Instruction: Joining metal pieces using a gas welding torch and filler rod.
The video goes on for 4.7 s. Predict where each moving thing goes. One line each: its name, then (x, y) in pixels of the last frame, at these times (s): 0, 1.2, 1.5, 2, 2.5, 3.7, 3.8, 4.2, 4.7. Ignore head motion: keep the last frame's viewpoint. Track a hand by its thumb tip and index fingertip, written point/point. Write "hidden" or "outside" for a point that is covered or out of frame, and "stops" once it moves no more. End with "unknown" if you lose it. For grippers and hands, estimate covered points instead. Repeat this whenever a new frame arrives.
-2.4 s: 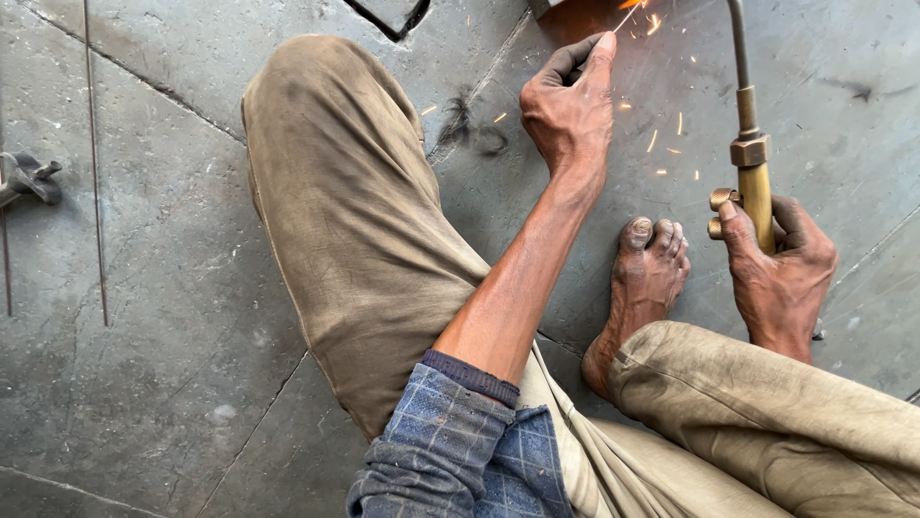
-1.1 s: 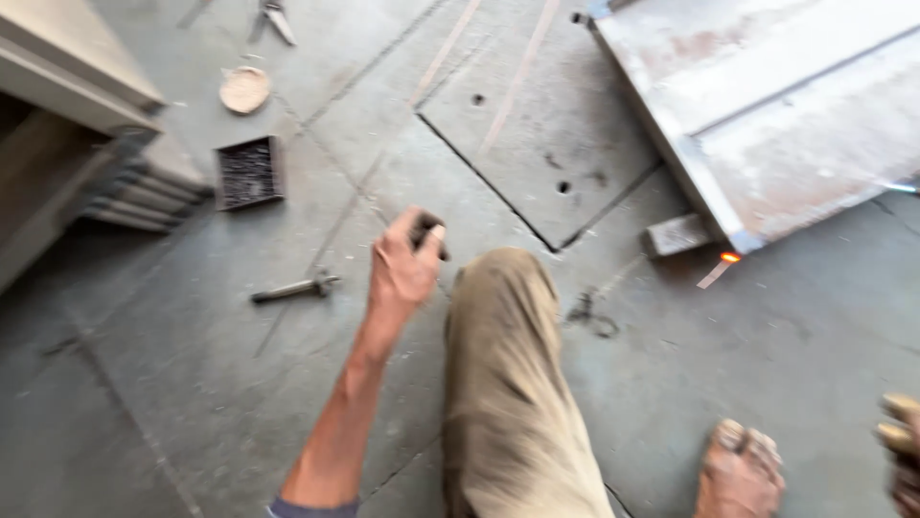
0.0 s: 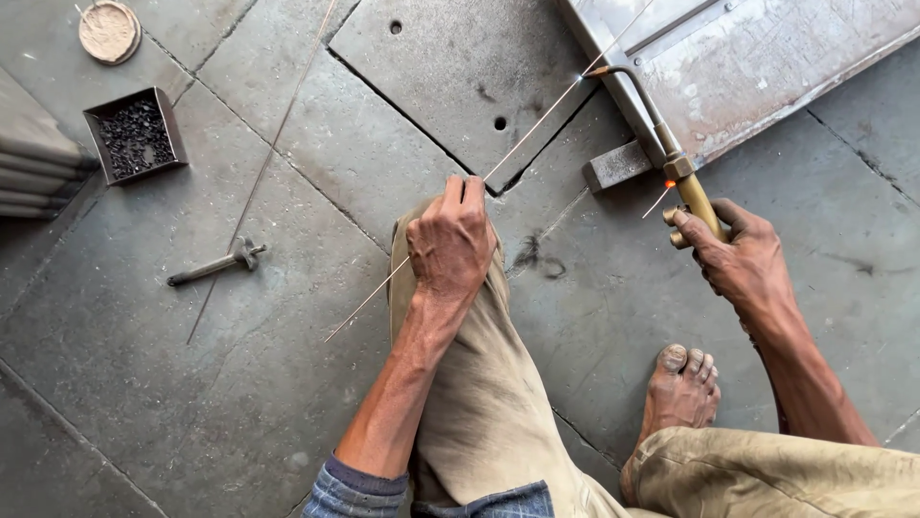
brass gas welding torch: (678, 168) (685, 168) (692, 167) outside outside (736, 367) stops
long copper-coloured filler rod: (503, 161) (503, 165) (504, 154) (641, 29) (572, 69) (392, 232) stops
left hand: (472, 202)/(473, 196) (479, 201)/(478, 192) (472, 195)/(470, 183) (572, 35)/(568, 33) (602, 27)/(596, 38) (540, 234)/(533, 240) stops
right hand: (677, 215)/(681, 228) (683, 217)/(688, 227) (690, 217)/(695, 224) (730, 358)/(721, 364) (770, 420)/(777, 411) (729, 417)/(728, 413) stops

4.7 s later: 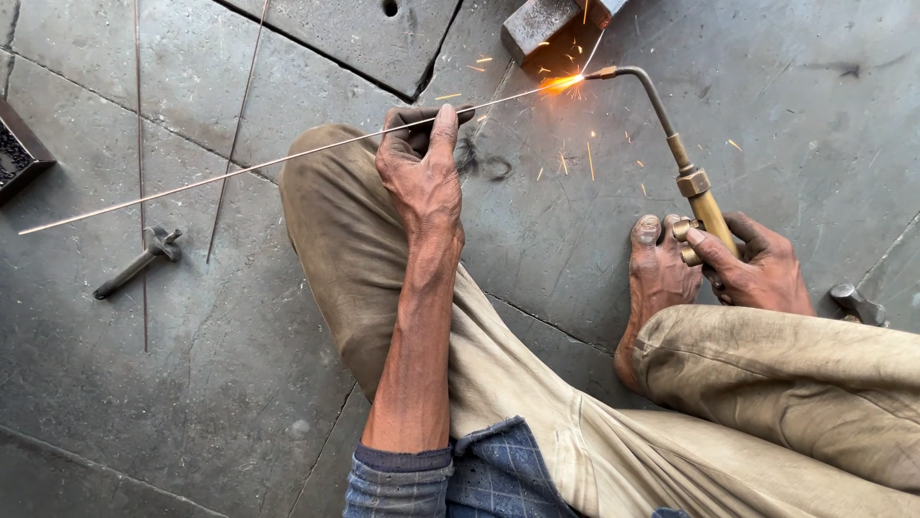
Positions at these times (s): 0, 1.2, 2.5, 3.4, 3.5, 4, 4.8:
brass gas welding torch: (694, 183) (703, 151) (703, 154) (698, 155) stops
long copper-coloured filler rod: (295, 157) (300, 164) (314, 189) stops
short filler rod stub: (594, 50) (594, 50) (584, 68) stops
left hand: (448, 109)/(444, 119) (491, 102)/(488, 115) (512, 119)/(509, 114) stops
right hand: (693, 233)/(693, 237) (696, 200)/(715, 199) (693, 202)/(709, 202) (690, 205)/(705, 204) (690, 203)/(706, 202) (687, 205)/(703, 205) (685, 204)/(700, 205)

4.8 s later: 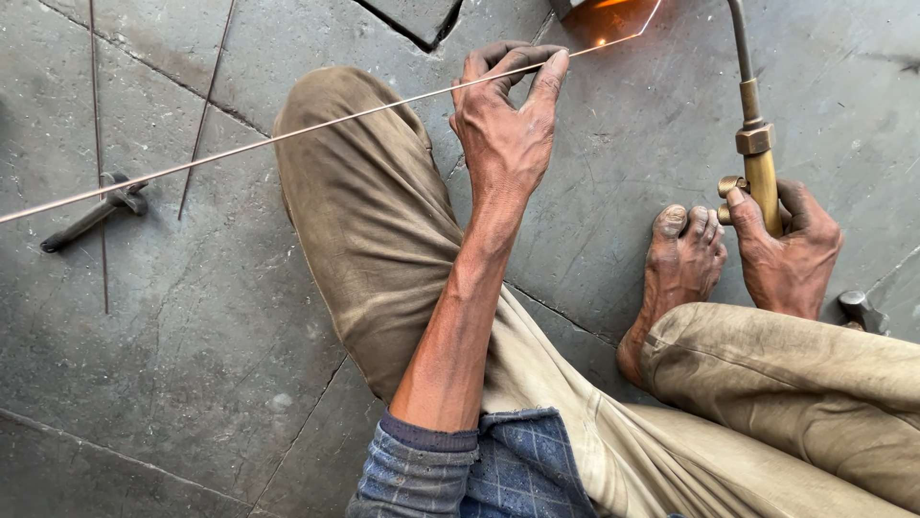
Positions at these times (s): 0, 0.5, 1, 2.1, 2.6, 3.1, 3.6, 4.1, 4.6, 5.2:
brass gas welding torch: (755, 140) (752, 137) (754, 136) hidden hidden (822, 224) (784, 198) (790, 195) (779, 182) outside
long copper-coloured filler rod: (316, 127) (316, 124) (323, 114) outside outside (644, 5) (523, 77) (532, 52) (402, 35) outside
small rectangular steel block: (569, 6) (569, 6) (569, 6) (569, 6) (569, 6) (569, 6) (569, 6) outside outside outside
left hand: (565, 67)/(556, 60) (565, 63)/(555, 55) (561, 67)/(553, 64) outside outside outside outside outside outside outside

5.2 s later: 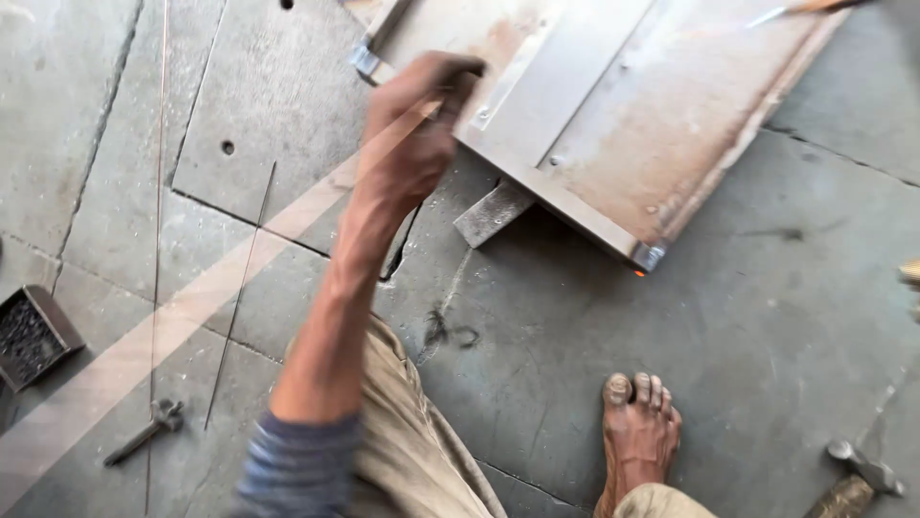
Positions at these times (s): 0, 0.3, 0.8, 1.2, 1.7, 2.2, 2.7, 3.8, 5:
brass gas welding torch: (910, 270) hidden hidden hidden outside outside outside (795, 402) (801, 418)
long copper-coloured filler rod: (244, 266) (473, 181) (493, 220) (485, 319) (505, 350) (515, 307) (556, 357) (373, 217) (508, 177)
rectangular sheet metal panel: (589, 94) (595, 81) (716, 64) stops
small rectangular steel block: (493, 213) (493, 213) (493, 213) (468, 178) (540, 209) (560, 252) (630, 289) stops
left hand: (449, 72)/(461, 57) (467, 122)/(464, 120) (412, 154)/(402, 147) (402, 160)/(415, 162) (468, 199)/(480, 214) (513, 259)/(512, 237) (582, 288)/(560, 277) (539, 132)/(569, 159) (596, 230)/(590, 214)
right hand: (618, 389)/(633, 376) (620, 382)/(642, 374) (611, 377)/(631, 370) (600, 372)/(609, 363) (589, 367)/(591, 354) (578, 368)/(587, 353) (586, 379)/(583, 364) (588, 409)/(599, 426) (585, 417)/(601, 435)

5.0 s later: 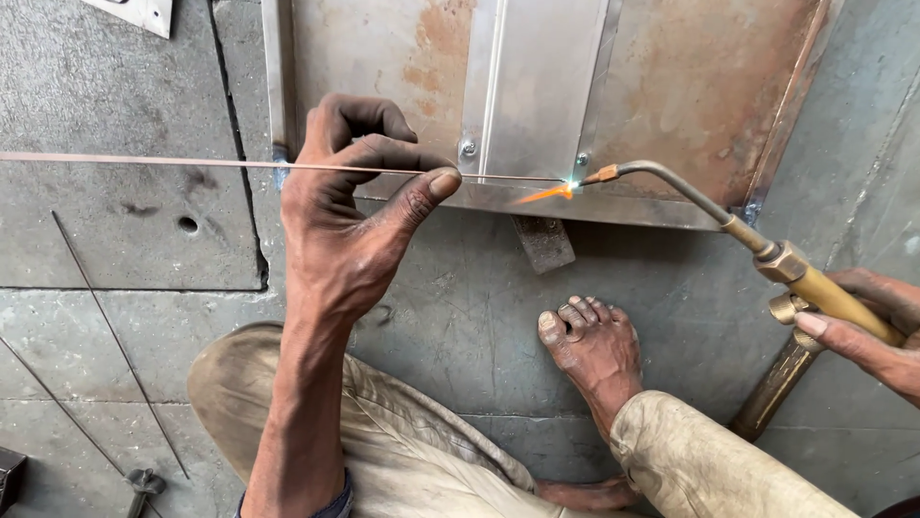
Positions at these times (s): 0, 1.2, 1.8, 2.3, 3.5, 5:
long copper-coloured filler rod: (280, 165) (296, 158) (297, 159) (298, 155) stops
right hand: (545, 321)/(568, 323) (541, 325)/(573, 339) (547, 327)/(578, 343) (547, 328)/(569, 334) stops

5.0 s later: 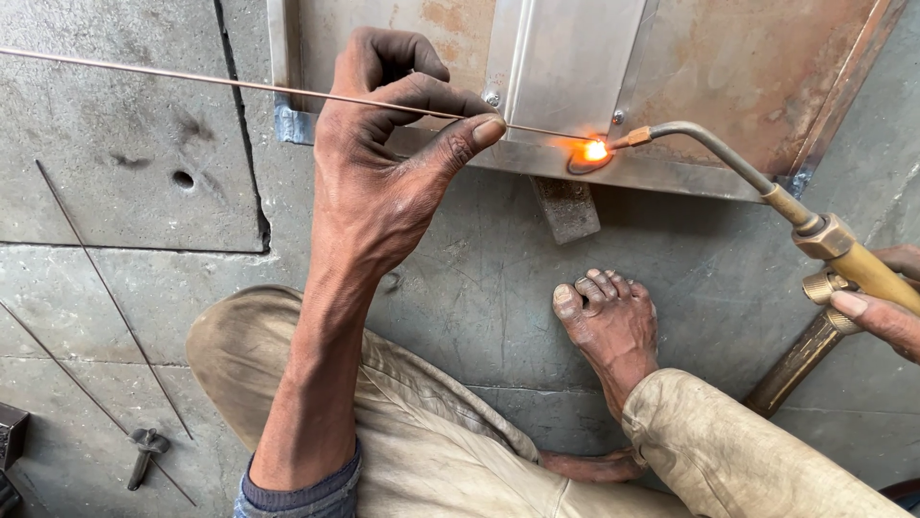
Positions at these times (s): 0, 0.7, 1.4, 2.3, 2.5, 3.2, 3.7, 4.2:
brass gas welding torch: (824, 236) (825, 234) (827, 231) (825, 235) (824, 236) (825, 238) (895, 202) (784, 227)
long copper-coloured filler rod: (298, 91) (297, 90) (294, 87) (297, 87) (297, 87) (299, 88) (251, 76) (272, 81)
left hand: (501, 138)/(483, 111) (501, 137)/(481, 111) (502, 135)/(481, 110) (505, 136)/(484, 112) (506, 136)/(485, 111) (508, 140)/(485, 114) (402, 87)/(377, 74) (440, 126)/(415, 112)
right hand: (559, 298)/(578, 297) (562, 296)/(588, 309) (563, 296)/(584, 305) (565, 295)/(588, 307) (561, 297)/(594, 313) (563, 298)/(593, 312) (563, 298)/(586, 300) (566, 296)/(596, 310)

